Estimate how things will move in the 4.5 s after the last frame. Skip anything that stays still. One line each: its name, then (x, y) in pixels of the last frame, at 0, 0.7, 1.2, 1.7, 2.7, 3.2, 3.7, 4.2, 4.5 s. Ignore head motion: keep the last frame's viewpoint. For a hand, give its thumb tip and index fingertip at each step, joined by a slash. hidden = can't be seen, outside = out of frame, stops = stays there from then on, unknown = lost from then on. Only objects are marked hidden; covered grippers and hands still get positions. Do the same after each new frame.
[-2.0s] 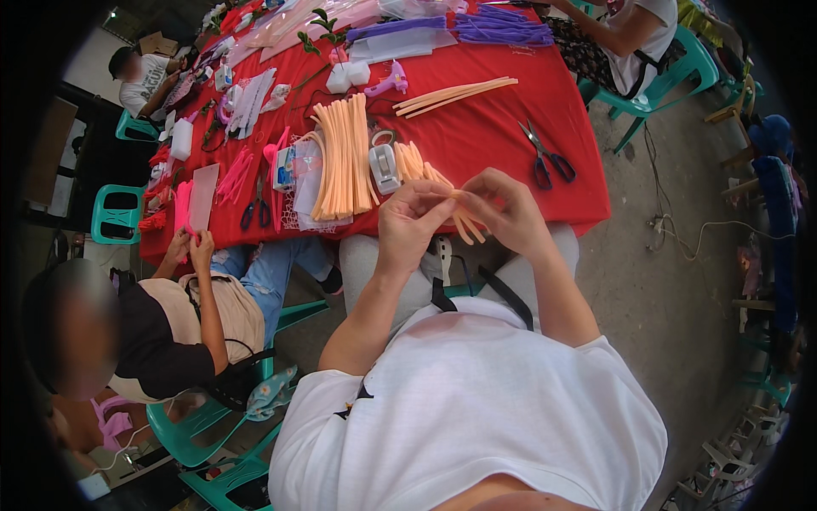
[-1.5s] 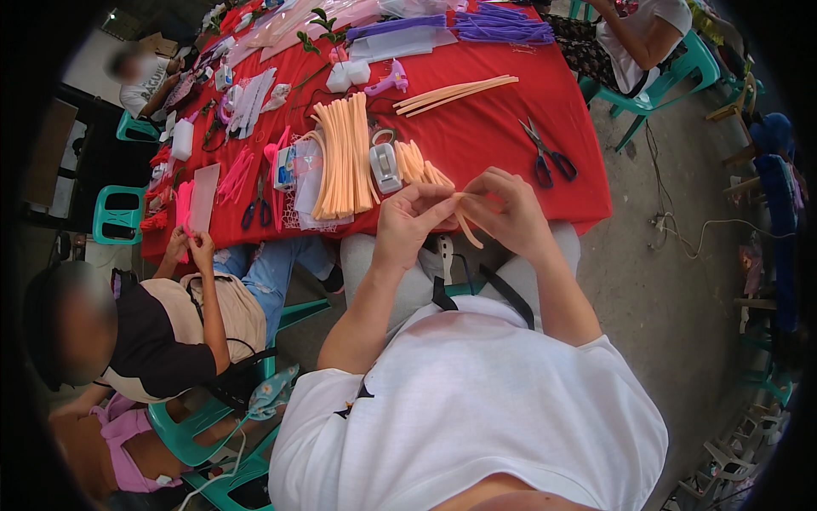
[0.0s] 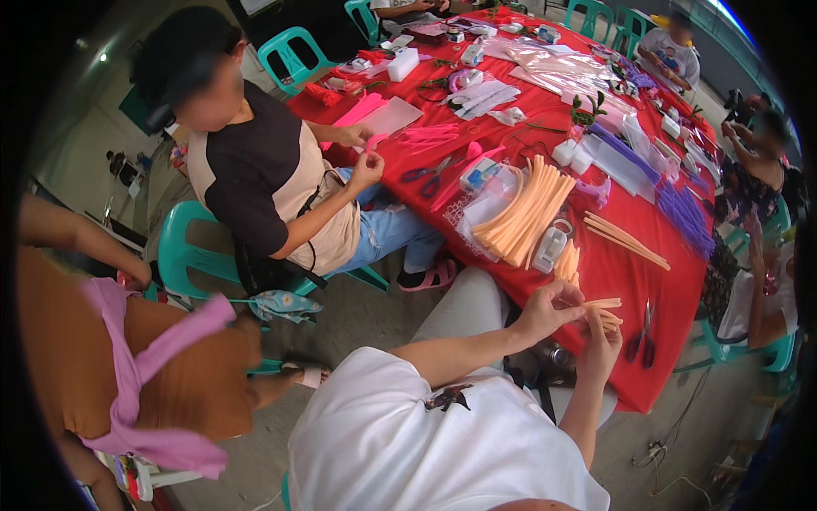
left hand: (581, 308)/(581, 301) (584, 302)/(588, 289) (590, 304)/(588, 285) (590, 306)/(583, 286) (577, 302)/(576, 285) (579, 302)/(582, 285) (575, 301)/(575, 281) (587, 299)/(581, 280) (589, 298)/(582, 282)
right hand: (595, 312)/(594, 310) (603, 312)/(602, 313) (602, 312)/(600, 312) (611, 315)/(609, 316) (588, 313)/(592, 309) (590, 307)/(592, 304) (584, 310)/(586, 307) (611, 316)/(607, 307) (604, 316)/(601, 311)

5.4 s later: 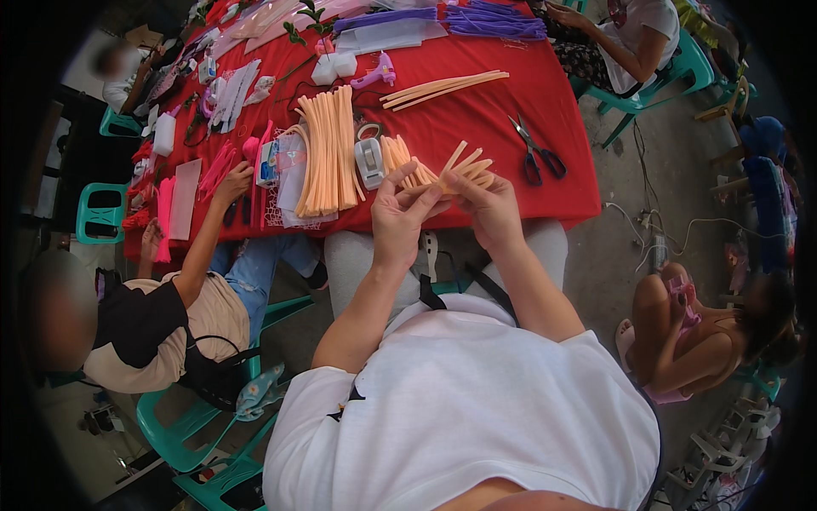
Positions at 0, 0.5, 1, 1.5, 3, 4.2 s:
left hand: (434, 188)/(417, 165) (436, 190)/(410, 161) (428, 188)/(404, 178) (428, 183)/(401, 178) (442, 189)/(411, 183) (442, 194)/(441, 185)
right hand: (453, 174)/(453, 177) (450, 178)/(450, 181) (466, 175)/(470, 175) (457, 187)/(458, 173) (461, 185)/(458, 175) (474, 166)/(472, 158)

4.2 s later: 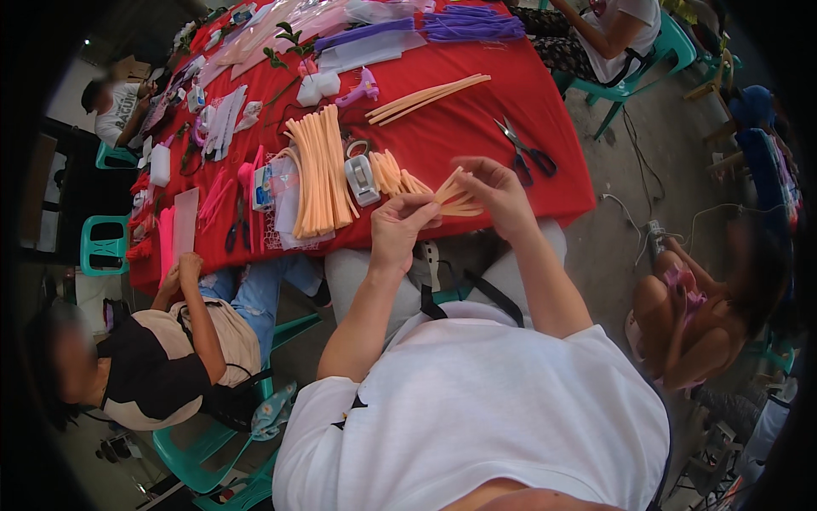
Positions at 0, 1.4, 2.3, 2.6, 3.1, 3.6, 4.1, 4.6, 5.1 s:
bunch of short folded peach pipe cleaners: (453, 195) (440, 224) (441, 209) (445, 213) (445, 217) (431, 212) stops
left hand: (432, 206)/(431, 196) (438, 218)/(422, 190) (436, 202)/(433, 189) (438, 206)/(437, 191) (437, 203)/(431, 193) (437, 208)/(431, 200) (443, 211)/(427, 193) (440, 211)/(418, 194) (439, 207)/(416, 189)
right hand: (460, 175)/(459, 167) (443, 213)/(448, 208) (449, 195)/(447, 182) (453, 193)/(449, 190) (453, 195)/(443, 187) (454, 203)/(448, 196) (453, 202)/(450, 199) (451, 206)/(449, 206) (454, 211)/(450, 202)

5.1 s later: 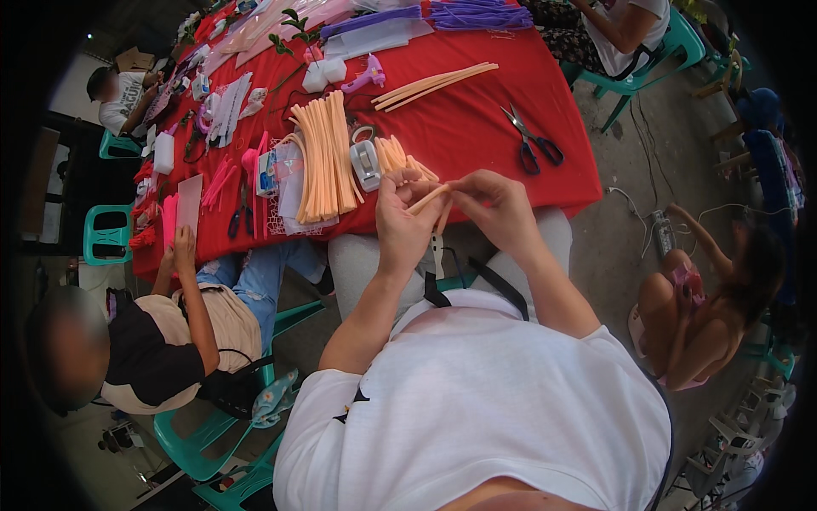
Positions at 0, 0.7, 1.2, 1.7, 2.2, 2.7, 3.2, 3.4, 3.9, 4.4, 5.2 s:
bunch of short folded peach pipe cleaners: (435, 201) (441, 206) (446, 215) (451, 205) (503, 173) (526, 156) (461, 165) (443, 169) (438, 198) (480, 203) (472, 224)
long peach pipe cleaner: hidden hidden hidden hidden hidden (430, 87) (481, 138) (487, 162) (475, 169) (415, 131) (468, 216)
left hand: (444, 192)/(420, 174) (448, 203)/(433, 177) (438, 210)/(439, 198) (431, 206)/(433, 196) (405, 111)/(401, 111) (424, 98)/(422, 95) (445, 174)/(444, 168) (442, 199)/(438, 187) (426, 212)/(422, 197) (401, 203)/(407, 195) (378, 176)/(382, 158)
right hand: (458, 196)/(455, 187) (458, 197)/(456, 195) (458, 197)/(457, 197) (464, 194)/(464, 193) (521, 164)/(521, 167) (546, 150)/(542, 152) (482, 150)/(481, 152) (463, 159)/(465, 160) (465, 185)/(463, 176) (497, 184)/(492, 183) (486, 197)/(479, 197)

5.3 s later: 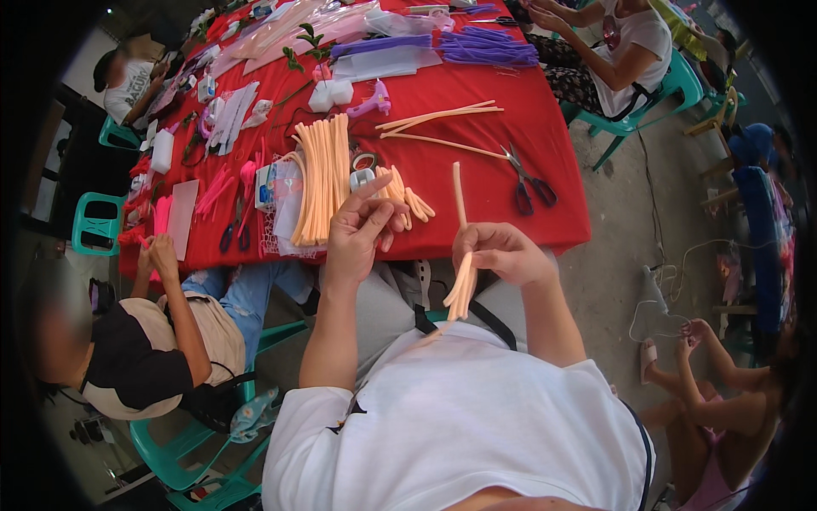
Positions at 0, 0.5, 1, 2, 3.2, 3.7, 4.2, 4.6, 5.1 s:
bunch of short folded peach pipe cleaners: (462, 285) (481, 224) (450, 291) (435, 336) (446, 249) (437, 278) (430, 301) (430, 309) (427, 296)
long peach pipe cleaner: (465, 261) (483, 240) (451, 276) (432, 311) (427, 282) (426, 302) (426, 309) (430, 292) (430, 282)
left hand: (385, 207)/(391, 184) (434, 309)/(447, 295) (373, 215)/(379, 205) (394, 218)/(412, 200) (353, 203)/(360, 193) (377, 209)/(384, 202) (411, 216)/(419, 216) (395, 195)/(400, 193) (405, 189)/(407, 185)
right hand: (473, 256)/(468, 256) (502, 207)/(495, 207) (470, 262)/(467, 262) (444, 310)/(441, 306) (465, 231)/(458, 237) (450, 253)/(446, 257) (439, 276)/(435, 277) (440, 286)/(430, 283) (441, 281)/(430, 274)

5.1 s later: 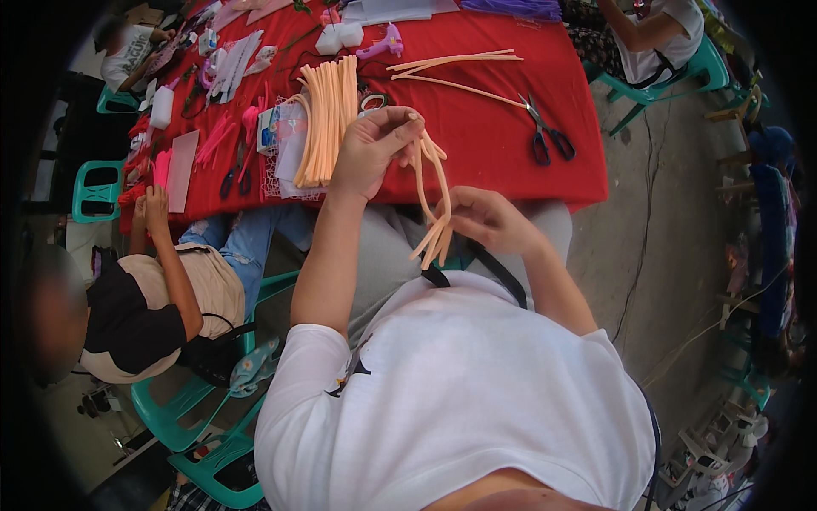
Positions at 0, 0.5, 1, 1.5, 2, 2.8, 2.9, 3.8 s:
bunch of short folded peach pipe cleaners: (435, 240) (432, 244) (433, 240) (443, 235) (456, 214) (446, 205) (446, 204) (448, 185)
long peach pipe cleaner: (439, 224) (437, 223) (442, 216) (447, 209) (460, 188) (461, 172) (462, 171) (451, 150)
left hand: (416, 123)/(418, 120) (427, 119)/(432, 116) (430, 120)/(434, 115) (439, 125)/(443, 122) (460, 116)/(461, 115) (453, 186)/(451, 178) (452, 185)/(451, 178) (446, 163)/(445, 154)
right hand: (451, 224)/(439, 216) (450, 225)/(448, 221) (452, 228)/(445, 220) (458, 223)/(456, 212) (467, 201)/(459, 192) (457, 183)/(453, 185) (457, 184)/(453, 185) (457, 170)/(458, 160)

